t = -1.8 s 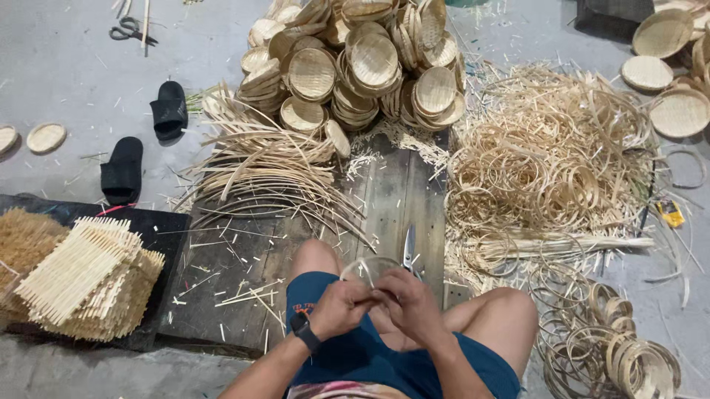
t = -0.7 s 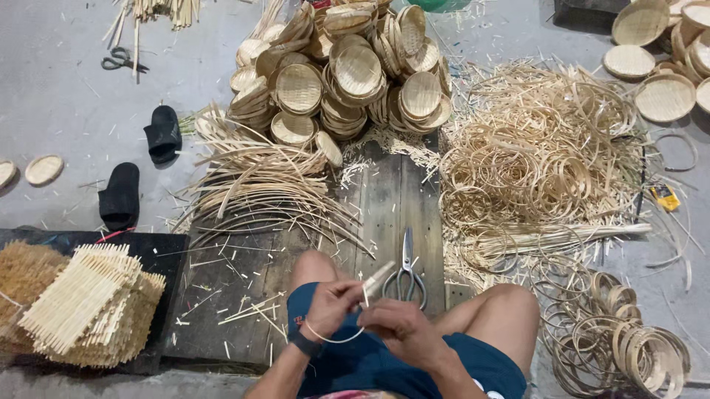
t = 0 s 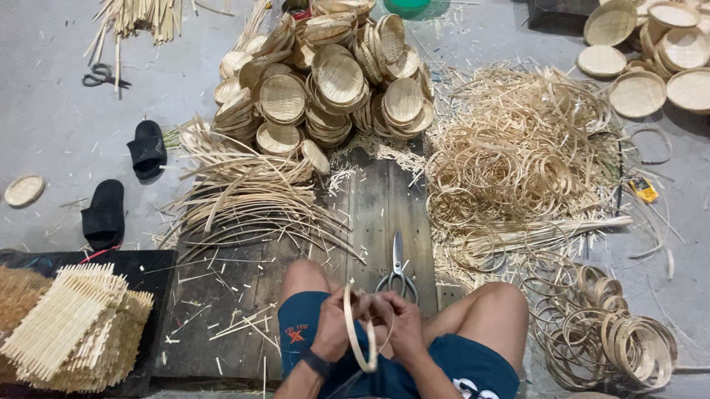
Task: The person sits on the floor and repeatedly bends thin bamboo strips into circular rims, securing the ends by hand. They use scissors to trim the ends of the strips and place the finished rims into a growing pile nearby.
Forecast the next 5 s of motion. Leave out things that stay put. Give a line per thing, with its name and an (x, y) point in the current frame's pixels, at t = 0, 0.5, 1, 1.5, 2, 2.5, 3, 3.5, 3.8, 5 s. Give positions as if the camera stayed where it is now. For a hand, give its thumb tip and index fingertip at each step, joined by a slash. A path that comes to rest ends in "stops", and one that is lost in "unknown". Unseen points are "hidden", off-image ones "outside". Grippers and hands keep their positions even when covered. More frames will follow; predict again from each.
large metal scissors: (397, 274) (397, 274) (397, 274) (397, 274) (397, 274) (397, 274) (397, 274) (397, 274) (397, 280) (373, 321)
bamboo rim strip: (358, 329) (365, 365) (368, 326) (358, 333) (362, 346) (367, 357) (355, 318) (354, 321) (325, 293) (328, 270)
thin bamboo binding strip: (387, 327) (342, 320) (299, 312) (255, 305) (278, 316) (254, 309) (373, 372) (350, 338) (368, 344) (365, 246)
left hand: (369, 297)/(367, 296) (364, 329)/(364, 328) (368, 318)/(371, 322) (368, 317)/(371, 316) (369, 311)/(369, 319) (364, 321)/(359, 327) (346, 326)/(346, 314) (343, 319)/(341, 313) (312, 297)/(313, 289) (326, 280)/(328, 275)
right hand: (373, 301)/(368, 300) (401, 275)/(396, 277) (373, 315)/(370, 303) (382, 310)/(383, 308) (381, 315)/(381, 314) (377, 332)/(379, 328) (351, 319)/(351, 335) (350, 354)/(361, 368) (391, 286)/(396, 289) (374, 353)/(389, 335)

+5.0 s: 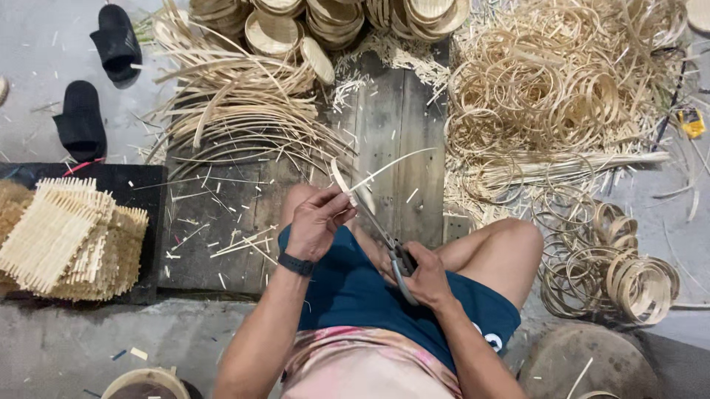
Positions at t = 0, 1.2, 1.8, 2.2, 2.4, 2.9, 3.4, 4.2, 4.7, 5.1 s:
large metal scissors: (390, 246) (390, 216) (394, 219) stops
bamboo rim strip: (343, 186) (350, 226) (366, 271) (372, 267) (370, 249) (364, 250) hidden hidden hidden hidden
thin bamboo binding strip: (390, 165) (387, 160) (387, 160) (387, 160) (387, 160) (387, 160) (409, 170) (473, 171) (483, 219) (460, 237)
bamboo rim strip: hidden hidden hidden hidden hidden hidden hidden (308, 160) (304, 161) (372, 235)
left hand: (340, 197)/(342, 191) (315, 200)/(324, 201) (360, 189)/(364, 229) (358, 194)/(364, 228) (360, 206)/(361, 225) (351, 212)/(346, 230) (324, 233)/(329, 236) (349, 168)/(337, 173) (346, 169)/(349, 177) (365, 229)/(382, 231)
right hand: (384, 272)/(402, 256) (397, 220)/(409, 208) (362, 242)/(358, 227) (365, 228)/(367, 216) (388, 211)/(384, 215) (390, 225)/(384, 236) (438, 194)/(445, 188) (463, 206)/(455, 211) (442, 247)/(443, 249) (376, 240)/(379, 226)

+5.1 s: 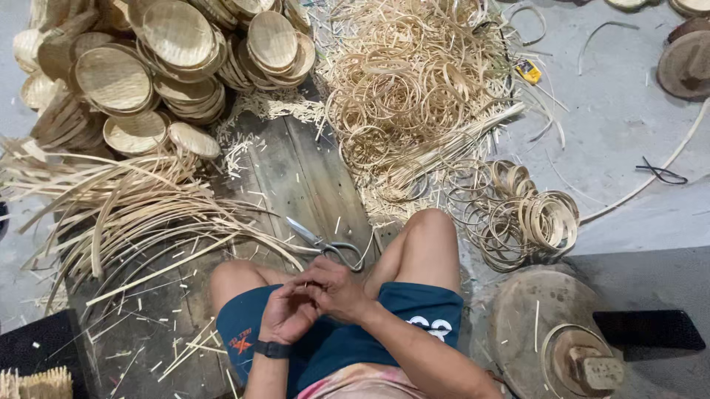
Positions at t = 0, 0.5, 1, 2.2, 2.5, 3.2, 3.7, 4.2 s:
thin bamboo binding strip: (361, 257) (288, 330) (279, 336) outside (206, 374) (217, 364) (212, 332) (207, 336)
bamboo rim strip: (297, 288) (303, 304) (272, 342) (235, 340) (248, 329) (241, 330) (249, 319) (256, 314)
left hand: (292, 284)/(308, 278) (199, 258)/(204, 254) (197, 314)/(205, 329) (234, 324)/(234, 337) (238, 331)/(234, 343) (233, 341)/(242, 348) (243, 343)/(252, 345) (244, 335)/(252, 333)
right hand: (299, 292)/(295, 278) (414, 242)/(402, 233) (302, 285)/(312, 295) (248, 329)/(231, 328) (254, 316)/(246, 295) (256, 331)/(256, 331) (260, 325)/(262, 330) (261, 323)/(263, 324)

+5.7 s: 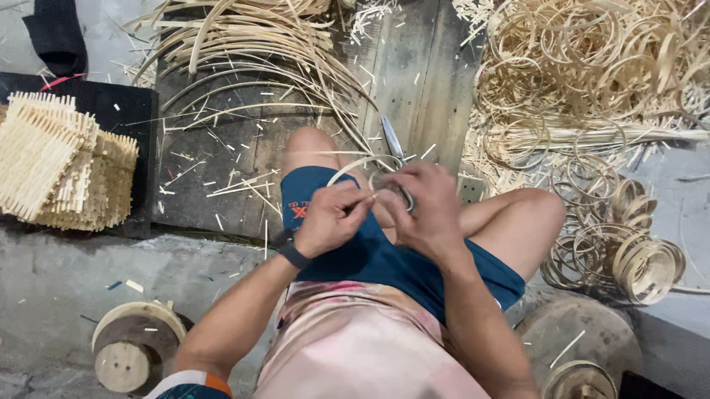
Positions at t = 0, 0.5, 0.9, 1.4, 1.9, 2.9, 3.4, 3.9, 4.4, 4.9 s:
thin bamboo binding strip: (338, 153) (446, 206) (393, 190) (419, 232) (401, 169) (379, 166) (416, 243) (433, 217) (425, 181) (402, 173)
bamboo rim strip: (364, 172) (419, 202) (422, 201) (399, 154) (403, 166) (385, 161) (383, 192) (408, 213) (402, 215) (424, 200)
left hand: (368, 202)/(374, 197) (396, 213)/(401, 221) (399, 208)/(405, 209) (384, 175)/(391, 175) (390, 187)/(394, 184) (387, 197)/(392, 190) (362, 149)/(369, 141) (384, 176)/(391, 168) (392, 193)/(393, 187) (401, 174)/(401, 173)
right hand: (391, 192)/(394, 179) (414, 189)/(410, 194) (395, 187)/(384, 195) (401, 204)/(398, 201) (412, 182)/(408, 184) (402, 201)/(406, 193) (420, 224)/(421, 215) (426, 186)/(423, 186) (462, 177)/(458, 176) (417, 182)/(413, 176)

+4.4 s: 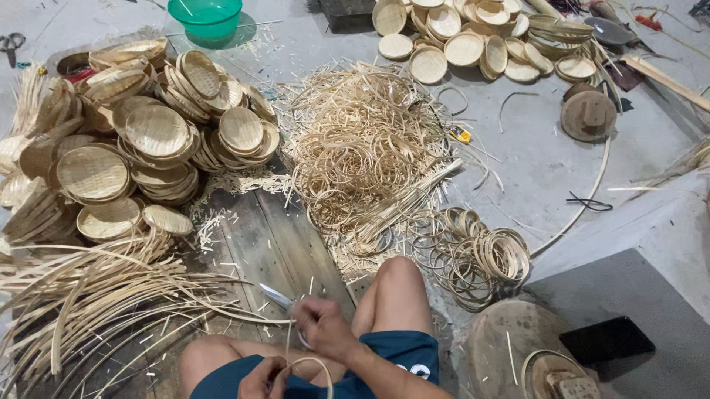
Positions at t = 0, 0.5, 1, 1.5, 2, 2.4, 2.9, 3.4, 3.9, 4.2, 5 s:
large metal scissors: (283, 301) (283, 301) (283, 301) (283, 301) (283, 301) (283, 301) (283, 301) (296, 319) (294, 349) (280, 358) (288, 320)
thin bamboo binding strip: (288, 338) (266, 347) (241, 357) (215, 367) (268, 396) outside (251, 342) (254, 291) (237, 262) (271, 259) (233, 254)
bamboo rim strip: (305, 379) (305, 352) (270, 369) (281, 384) (238, 364) (233, 364) (183, 361) (173, 368) (188, 332) (209, 327) (174, 382)
left hand: (282, 369)/(280, 363) (281, 346)/(282, 345) (277, 352)/(280, 347) (274, 360)/(276, 367) (231, 374)/(221, 368) (230, 398)/(221, 377) (189, 386)/(185, 373) (167, 382)/(172, 378) (191, 349)/(195, 340) (211, 348)/(216, 338) (156, 389)/(156, 381)
right hand: (293, 317)/(291, 318) (275, 346)/(271, 344) (281, 345)/(282, 341) (280, 364)/(288, 359) (259, 355)/(258, 375) (245, 394)/outside (287, 298)/(288, 316) (305, 338)/(310, 326) (299, 372)/(310, 352) (287, 382)/(302, 359) (298, 343)/(314, 329)

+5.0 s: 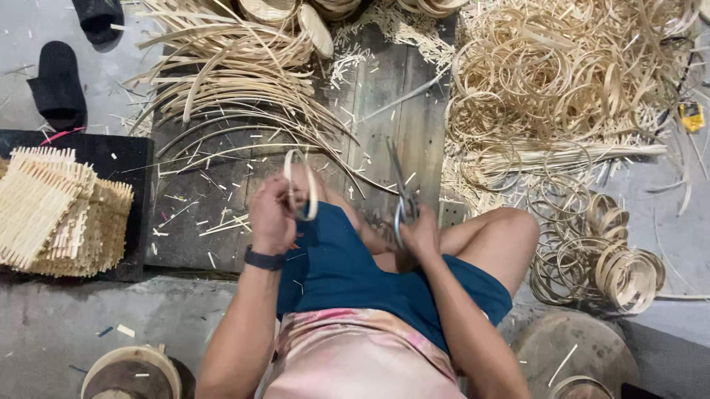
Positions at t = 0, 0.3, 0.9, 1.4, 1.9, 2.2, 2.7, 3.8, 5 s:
large metal scissors: (403, 197) (398, 185) (386, 176) (386, 176) (386, 176) (386, 176) (386, 176) (399, 184) (400, 208)
bamboo rim strip: (300, 185) (329, 203) (362, 248) (365, 239) (368, 218) (364, 206) (363, 209) hidden hidden
curved bamboo strip: hidden (276, 146) (276, 146) (276, 146) (276, 146) (276, 146) (276, 146) (283, 143) (197, 216)
left hand: (286, 180)/(288, 175) (291, 179)/(301, 182) (353, 170)/(366, 212) (352, 170)/(364, 207) (345, 180)/(343, 199) (332, 173)/(327, 192) (331, 175)/(331, 193) (281, 131)/(277, 119) (40, 231)/(51, 204)
right hand: (394, 219)/(411, 217) (402, 191)/(410, 184) (361, 221)/(354, 206) (364, 204)/(365, 192) (403, 188)/(390, 207) (410, 194)/(396, 214) (407, 195)/(395, 212) (404, 218)/(418, 202) (366, 156)/(367, 153)

